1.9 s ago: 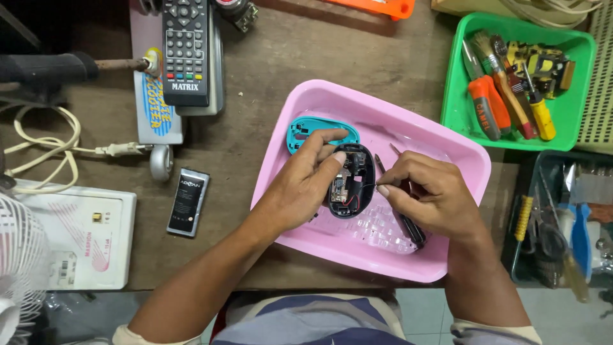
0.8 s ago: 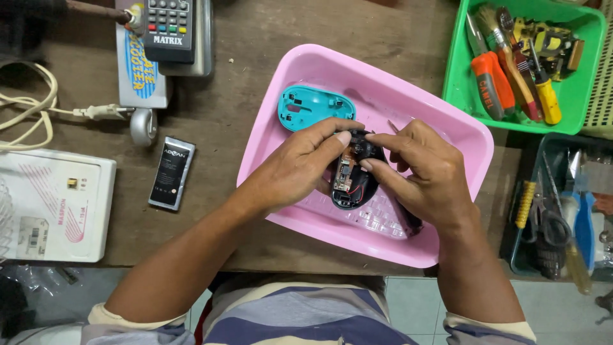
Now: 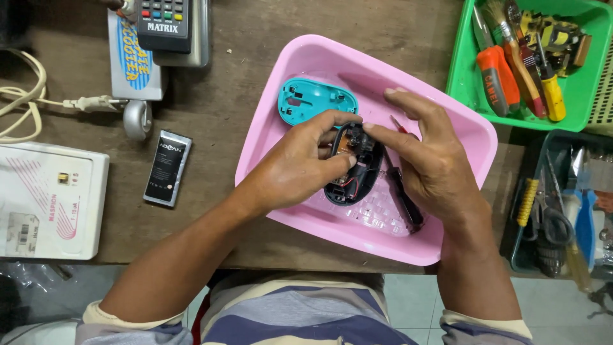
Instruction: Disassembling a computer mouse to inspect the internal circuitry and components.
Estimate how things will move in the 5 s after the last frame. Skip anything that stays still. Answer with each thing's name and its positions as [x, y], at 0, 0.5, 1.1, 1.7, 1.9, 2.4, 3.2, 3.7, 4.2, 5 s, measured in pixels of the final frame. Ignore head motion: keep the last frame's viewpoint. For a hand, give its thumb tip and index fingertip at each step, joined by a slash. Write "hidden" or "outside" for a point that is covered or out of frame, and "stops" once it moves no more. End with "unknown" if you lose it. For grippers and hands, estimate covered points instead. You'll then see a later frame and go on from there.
opened black computer mouse: [353, 164] [352, 163] [352, 162] [352, 162] [353, 162] [352, 162] [350, 146] stops
left hand: [350, 158]/[363, 123] [351, 155]/[363, 121] [350, 156]/[361, 122] [346, 145]/[361, 125] [347, 145]/[360, 124] [347, 146]/[362, 124] [330, 119]/[352, 105] stops
right hand: [397, 138]/[368, 128] [400, 141]/[370, 136] [398, 140]/[367, 132] [395, 142]/[364, 136] [397, 139]/[365, 130] [394, 141]/[365, 131] [392, 161]/[374, 153] [398, 173]/[362, 169] [399, 169]/[365, 168] [397, 157]/[373, 148]

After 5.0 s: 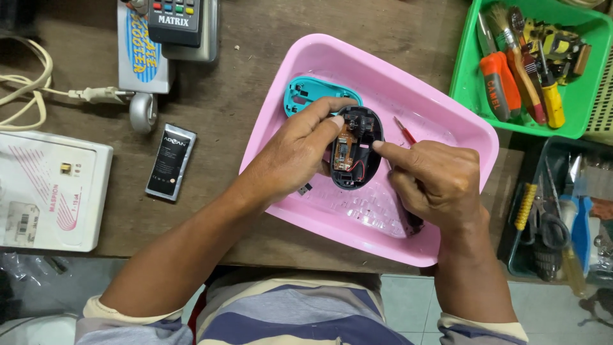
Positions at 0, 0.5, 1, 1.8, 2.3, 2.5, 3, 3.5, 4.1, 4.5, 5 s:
opened black computer mouse: [355, 149] [355, 144] [356, 146] [355, 148] [357, 148] [358, 154] [368, 161] [400, 141] [461, 114] [423, 130] [388, 158]
pink plastic tray: [369, 152] [369, 152] [369, 152] [369, 152] [369, 152] [369, 152] [369, 152] [369, 152] [362, 172] [353, 175] [353, 175]
left hand: [336, 118]/[360, 108] [336, 116]/[359, 106] [337, 117]/[357, 107] [338, 119]/[360, 109] [340, 121]/[361, 110] [347, 129]/[367, 123] [354, 134]/[375, 125] [344, 126]/[343, 77] [236, 165]/[271, 110] [325, 169]/[326, 122] [364, 159]/[379, 121]
right hand: [401, 158]/[378, 148] [424, 142]/[430, 140] [417, 152]/[429, 154] [417, 155]/[430, 157] [416, 153]/[433, 156] [393, 159]/[420, 109] [357, 208]/[380, 118] [379, 191]/[427, 95] [424, 160]/[514, 66] [394, 181]/[463, 84] [367, 206]/[405, 116]

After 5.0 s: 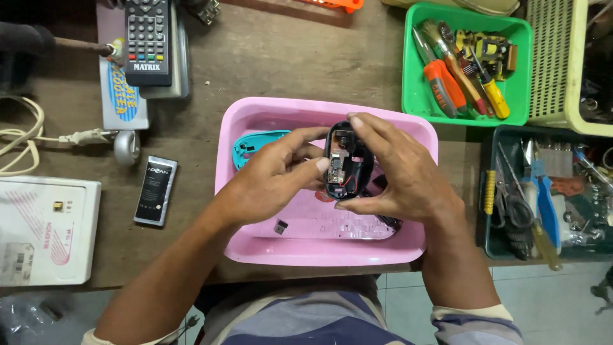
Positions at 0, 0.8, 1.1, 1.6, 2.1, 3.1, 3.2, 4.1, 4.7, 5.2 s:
left hand: [325, 164]/[337, 130] [318, 161]/[332, 139] [323, 164]/[337, 138] [320, 164]/[335, 141] [321, 164]/[335, 141] [319, 166]/[337, 147] stops
right hand: [341, 208]/[354, 123] [337, 207]/[349, 119] [337, 205]/[349, 121] [340, 205]/[359, 123] [348, 206]/[365, 125] [345, 206]/[356, 134] stops

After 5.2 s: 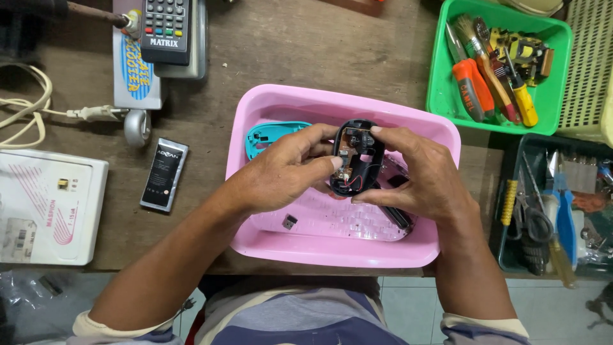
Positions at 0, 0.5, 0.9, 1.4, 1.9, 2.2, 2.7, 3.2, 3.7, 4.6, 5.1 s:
opened black computer mouse: [356, 158] [357, 158] [352, 160] [349, 161] stops
left hand: [338, 162]/[358, 143] [337, 162]/[356, 145] [336, 170]/[350, 143] [334, 169]/[341, 150] [332, 166]/[341, 145] [331, 165]/[340, 145] [331, 164]/[339, 145] [329, 164]/[337, 143] [329, 164]/[340, 142] [338, 160]/[338, 136] [338, 162]/[340, 137]
right hand: [358, 201]/[377, 131] [358, 201]/[378, 132] [355, 200]/[372, 134] [354, 202]/[368, 134] [353, 201]/[367, 144] [353, 199]/[363, 143] [354, 199]/[362, 141] [352, 198]/[357, 140] [357, 198]/[368, 133] [355, 195]/[362, 137] [354, 196]/[355, 142]

